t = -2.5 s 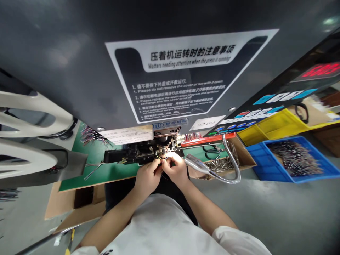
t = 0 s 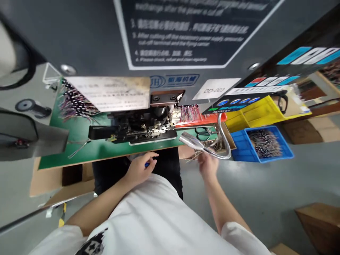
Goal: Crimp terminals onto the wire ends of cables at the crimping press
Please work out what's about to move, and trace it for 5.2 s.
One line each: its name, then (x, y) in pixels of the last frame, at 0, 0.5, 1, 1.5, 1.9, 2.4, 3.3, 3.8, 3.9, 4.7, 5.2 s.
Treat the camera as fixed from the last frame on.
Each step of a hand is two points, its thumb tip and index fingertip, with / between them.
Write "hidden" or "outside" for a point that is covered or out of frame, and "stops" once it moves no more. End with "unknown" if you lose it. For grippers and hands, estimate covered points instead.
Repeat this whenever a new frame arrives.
short multi-wire cable: (80, 148) (80, 148) (93, 152) (62, 161) (112, 174) (139, 160) (148, 155) (150, 153) (150, 153) (154, 149) (155, 142)
left hand: (155, 160)/(158, 155) (104, 156)/(104, 149) (91, 156)/(92, 153) (70, 164)/(45, 154) (117, 175)/(118, 168) (143, 163)/(142, 152) (146, 159)/(152, 156) (152, 154)/(153, 154) (150, 153)/(151, 153) (159, 150)/(156, 152) (158, 144)/(157, 146)

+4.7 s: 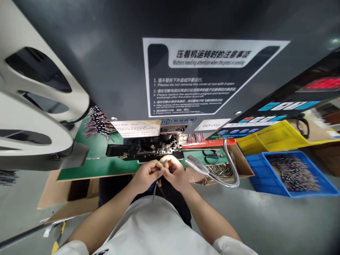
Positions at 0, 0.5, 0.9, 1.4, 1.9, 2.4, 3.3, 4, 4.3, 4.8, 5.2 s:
short multi-wire cable: (161, 170) (162, 164) (161, 161) stops
left hand: (166, 171)/(163, 173) (165, 165)/(163, 167) (164, 165)/(166, 164) (162, 163)/(164, 163) (162, 164)/(165, 162) (161, 163)/(164, 163) (162, 164)/(165, 162) (163, 164)/(164, 163) (165, 164)/(165, 165) (161, 165)/(165, 163) (162, 163)/(165, 162)
right hand: (161, 169)/(162, 166) (164, 158)/(164, 161) (164, 159)/(162, 159) (164, 157)/(163, 156) (164, 158)/(165, 156) (165, 157)/(163, 157) (165, 159)/(162, 157) (163, 160)/(164, 158) (164, 159)/(165, 161) (165, 160)/(162, 158) (164, 158)/(163, 156)

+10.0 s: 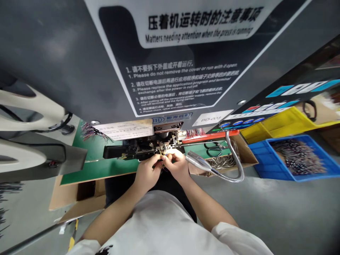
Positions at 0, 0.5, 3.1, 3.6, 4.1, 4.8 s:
left hand: (162, 161)/(164, 160) (162, 161)/(165, 161) (120, 189)/(126, 186) unknown

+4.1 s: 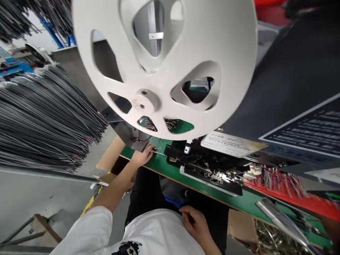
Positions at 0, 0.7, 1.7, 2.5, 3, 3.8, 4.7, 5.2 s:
short multi-wire cable: hidden (195, 198) (204, 198) (216, 196) (213, 197) (209, 204) (216, 186) (216, 184)
right hand: (184, 214)/(180, 212) (198, 199)/(197, 201) (206, 197)/(204, 201) (220, 199)/(219, 201) (218, 197)/(217, 202) (217, 203)/(217, 200) (221, 186)/(219, 182) (220, 183)/(218, 180)

